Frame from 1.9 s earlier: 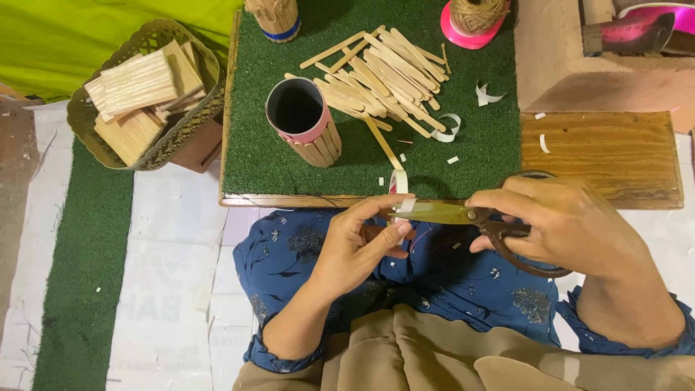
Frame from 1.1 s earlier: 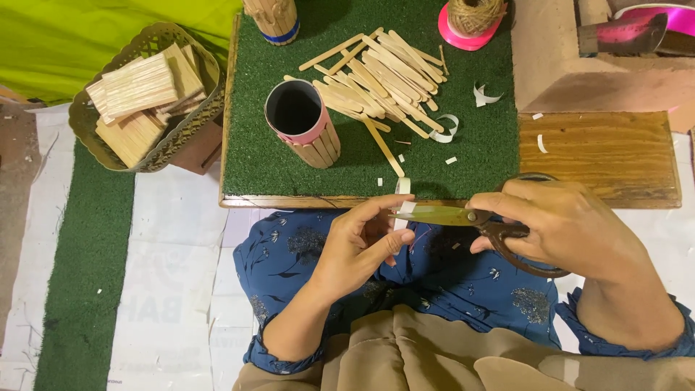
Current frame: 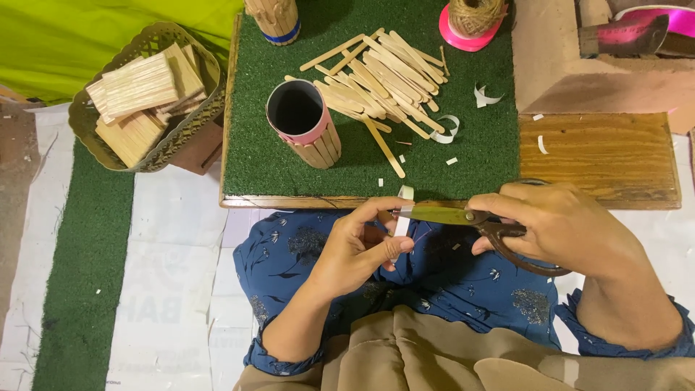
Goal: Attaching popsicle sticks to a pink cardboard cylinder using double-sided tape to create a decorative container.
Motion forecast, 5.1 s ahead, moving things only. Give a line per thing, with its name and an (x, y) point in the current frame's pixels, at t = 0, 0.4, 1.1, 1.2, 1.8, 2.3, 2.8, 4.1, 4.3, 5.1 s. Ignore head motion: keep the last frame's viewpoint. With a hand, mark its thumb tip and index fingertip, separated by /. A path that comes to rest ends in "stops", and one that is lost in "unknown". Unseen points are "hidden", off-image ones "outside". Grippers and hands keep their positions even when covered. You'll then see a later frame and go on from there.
dark-handled metal scissors: (485, 222) (485, 221) (498, 131) (496, 132) (487, 133) stops
white double-sided tape roll: (403, 218) (403, 222) (404, 222) (404, 221) (405, 223) (434, 185) (447, 167) stops
wooden popsicle stick: (384, 148) (384, 148) (384, 148) (384, 148) (384, 148) (384, 148) (384, 148) (376, 191) stops
small white piece of tape: hidden hidden (378, 179) (376, 181) (370, 182) (350, 176) (358, 190) (363, 198) (365, 199) (373, 203)
left hand: (409, 245)/(409, 204) (406, 247)/(409, 204) (401, 245)/(377, 173) (401, 243)/(373, 175) (396, 244)/(369, 178) (384, 235)/(348, 172) (371, 229)/(361, 188) (379, 215)/(367, 196) (384, 214)/(366, 191) (387, 212)/(376, 194)
right hand: (480, 249)/(474, 207) (479, 254)/(473, 206) (491, 154)/(509, 124) (485, 152)/(503, 124) (429, 196)/(424, 190) (461, 165)/(448, 147) (474, 148)/(476, 132) (395, 209)/(391, 194) (392, 211)/(391, 200) (390, 202)/(394, 198)

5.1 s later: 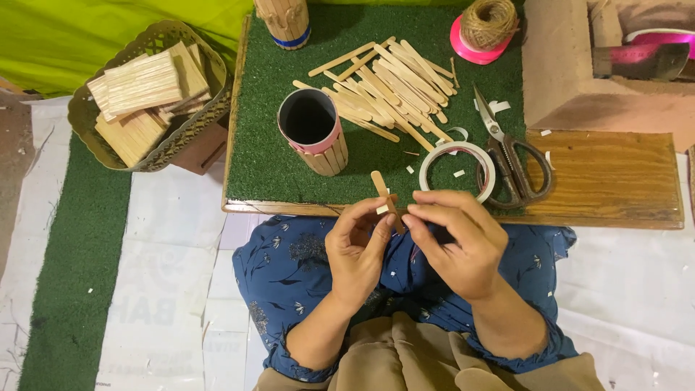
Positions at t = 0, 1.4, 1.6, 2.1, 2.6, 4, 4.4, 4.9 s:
wooden popsicle stick: (388, 202) (402, 217) (403, 214) (389, 208) (392, 221) (414, 229) (417, 206) (417, 202)
small white piece of tape: (383, 209) hidden (445, 217) (443, 190) (439, 199) (426, 215) (422, 207) (418, 205)
left hand: (397, 218)/(387, 200) (410, 230)/(397, 192) (408, 222)/(404, 195) (400, 213)/(389, 199) (390, 221)/(398, 208) (408, 254)/(415, 214) (411, 241)/(412, 205) (415, 236)/(415, 205)
right hand: (404, 209)/(408, 206) (453, 230)/(455, 232) (458, 222)/(459, 219) (420, 241)/(456, 192) (428, 249)/(451, 200) (442, 206)/(431, 208) (434, 206)/(434, 204) (429, 202)/(430, 202)

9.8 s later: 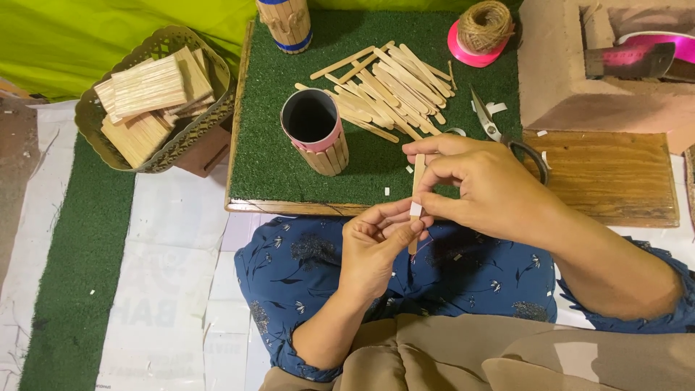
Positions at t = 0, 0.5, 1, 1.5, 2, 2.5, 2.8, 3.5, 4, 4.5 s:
wooden popsicle stick: (416, 204) (415, 204) (413, 204) (413, 206) (412, 205) (417, 209) (422, 211) (430, 216) (423, 212) (420, 214)
small white piece of tape: (416, 209) (414, 208) (412, 207) (412, 208) (411, 209) (415, 214) (420, 219) (429, 220) (422, 213) (419, 218)
left hand: (417, 229)/(413, 203) (411, 224)/(411, 204) (410, 222)/(408, 204) (410, 223)/(409, 207) (409, 223)/(409, 207) (415, 227)/(412, 216) (419, 230)/(416, 218) (426, 236)/(423, 223) (408, 240)/(384, 220) (416, 229)/(379, 227)
right hand: (423, 205)/(425, 207) (421, 205)/(424, 205) (418, 205)/(421, 207) (419, 205)/(421, 203) (417, 210)/(425, 206) (424, 217)/(428, 211) (428, 221)/(433, 215) (435, 209)/(451, 208) (420, 232)/(425, 167) (416, 204)/(423, 163)

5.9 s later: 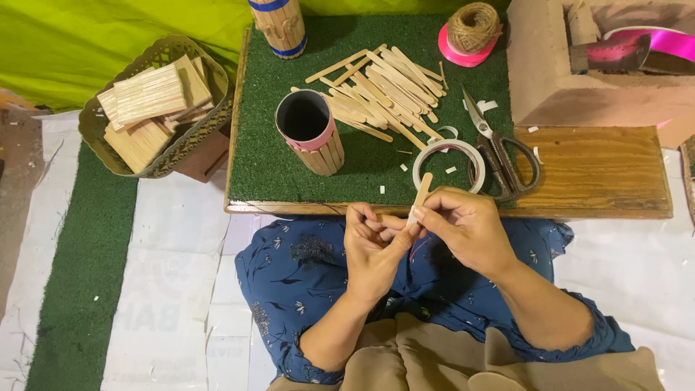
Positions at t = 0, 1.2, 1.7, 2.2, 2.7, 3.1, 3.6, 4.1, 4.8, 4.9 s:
left hand: (417, 226)/(376, 217) (417, 227)/(380, 213) (411, 223)/(371, 206) (413, 224)/(372, 217) (406, 227)/(368, 212) (380, 218)/(357, 203) (380, 223)/(352, 219) (386, 226)/(360, 227) (388, 228)/(360, 235) (388, 226)/(358, 234)
right hand: (410, 214)/(415, 229) (420, 216)/(427, 230) (416, 206)/(421, 222) (415, 212)/(416, 230) (434, 193)/(436, 182) (442, 190)/(443, 185) (403, 212)/(401, 212) stops

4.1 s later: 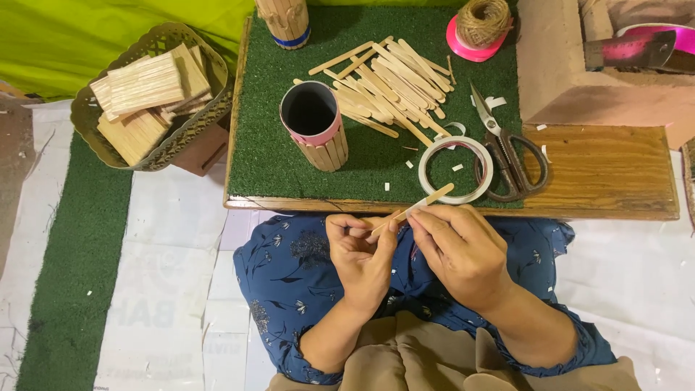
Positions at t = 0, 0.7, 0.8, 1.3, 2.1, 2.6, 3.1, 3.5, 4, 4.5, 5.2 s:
left hand: (391, 224)/(364, 225) (392, 226)/(363, 233) (393, 224)/(362, 232) (394, 225)/(363, 237) (395, 225)/(367, 240) (393, 226)/(364, 241) (397, 226)/(367, 243) (398, 225)/(370, 246) (388, 227)/(361, 247) stops

